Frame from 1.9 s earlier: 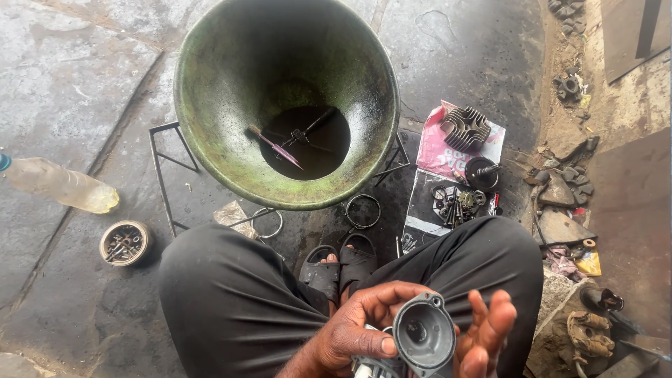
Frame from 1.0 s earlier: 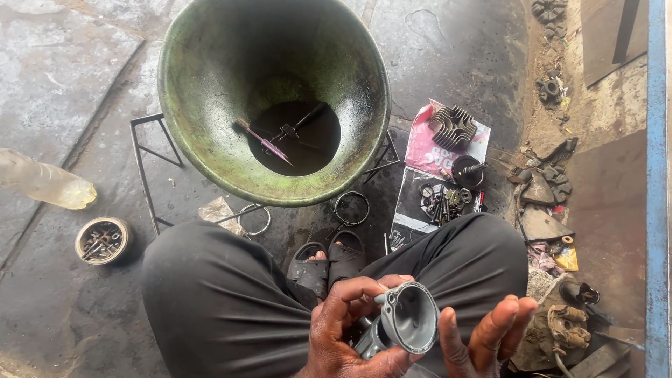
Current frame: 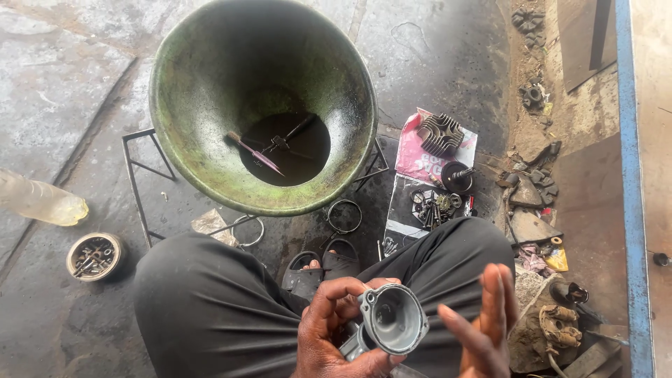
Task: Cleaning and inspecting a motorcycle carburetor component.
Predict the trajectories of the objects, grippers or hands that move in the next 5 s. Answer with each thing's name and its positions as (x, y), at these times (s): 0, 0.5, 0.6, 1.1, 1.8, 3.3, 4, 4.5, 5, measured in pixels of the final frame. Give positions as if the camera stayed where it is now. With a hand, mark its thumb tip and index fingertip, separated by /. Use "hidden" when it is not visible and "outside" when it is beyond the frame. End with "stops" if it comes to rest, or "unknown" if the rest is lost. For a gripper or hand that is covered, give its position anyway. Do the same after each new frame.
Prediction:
grey metal carburetor body: (359, 343) (354, 343) (354, 343) (350, 344) (365, 370) (372, 327) (382, 339) (373, 341) (319, 299)
grey metal carburetor float bowl: (395, 318) (388, 320) (389, 321) (385, 320) (389, 340) (391, 294) (422, 322) (455, 342) (485, 359)
left hand: (400, 351)/(370, 289) (387, 356)/(367, 287) (388, 358)/(368, 288) (381, 357)/(365, 286) (353, 349)/(398, 306) (404, 315)/(365, 279) (412, 352)/(400, 296) (364, 327)/(377, 280) (281, 262)/(319, 255)
right hand: (453, 359)/(439, 309) (432, 347)/(427, 329) (431, 344)/(425, 325) (444, 365)/(426, 337) (435, 370)/(414, 310) (444, 362)/(458, 334) (421, 352)/(426, 293) unknown

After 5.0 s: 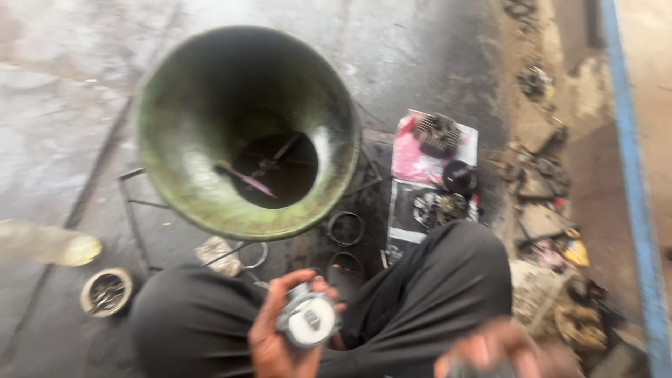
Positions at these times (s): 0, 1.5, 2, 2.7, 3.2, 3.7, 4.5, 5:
grey metal carburetor body: (309, 317) hidden hidden (388, 283) (389, 296) (402, 301) (388, 297) (379, 296)
grey metal carburetor float bowl: (481, 370) (551, 278) (535, 287) (513, 300) (439, 320) (434, 326) (411, 323) (400, 320)
right hand: (522, 337)/(476, 322) (531, 292)/(547, 300) (465, 299)/(460, 282) (526, 334)/(541, 273) (463, 350)/(447, 287) (438, 352)/(441, 291) (436, 343)/(423, 298) unknown

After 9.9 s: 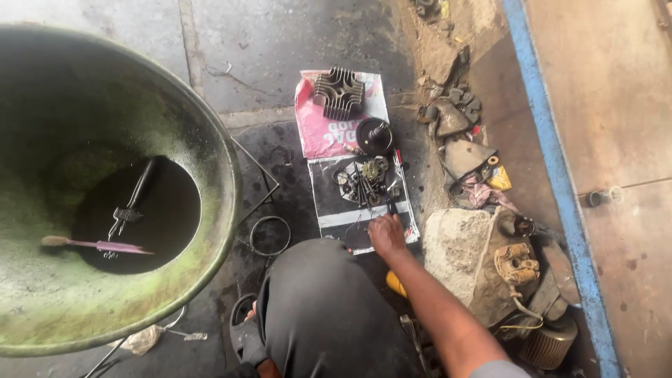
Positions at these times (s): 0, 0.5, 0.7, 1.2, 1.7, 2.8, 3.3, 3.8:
right hand: (370, 230)/(374, 230) (396, 228)/(400, 229) (480, 227)/(487, 206) outside outside outside outside outside

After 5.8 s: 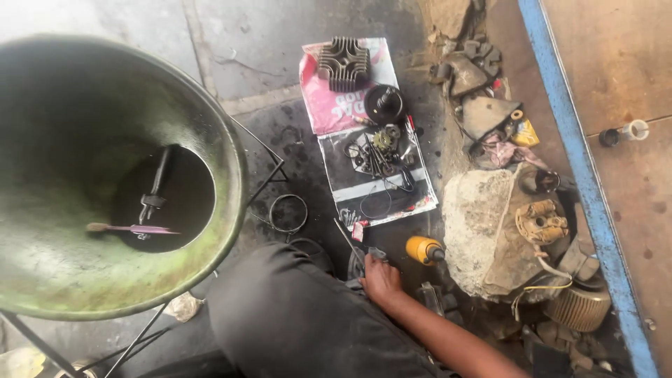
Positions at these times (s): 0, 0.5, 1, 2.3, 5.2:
screwdriver with teal handle: (359, 257) (395, 256) (512, 184) outside hidden
right hand: (359, 279)/(371, 259) (397, 268)/(393, 249) (562, 198)/(563, 164) outside unknown

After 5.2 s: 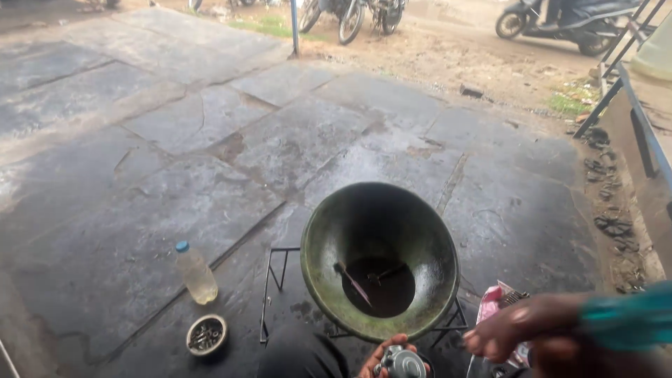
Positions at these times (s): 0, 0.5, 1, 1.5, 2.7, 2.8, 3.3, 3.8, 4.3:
screwdriver with teal handle: (598, 323) (534, 365) (527, 356) (525, 354) (526, 363) (522, 364) (528, 366) (532, 371) (533, 375)
right hand: (567, 337)/(527, 310) (486, 375)/(470, 367) (479, 366)/(466, 360) (467, 375)/(462, 352) outside/(463, 369) outside/(466, 365) (461, 376)/(462, 361) (455, 374)/(467, 366) outside/(456, 373)

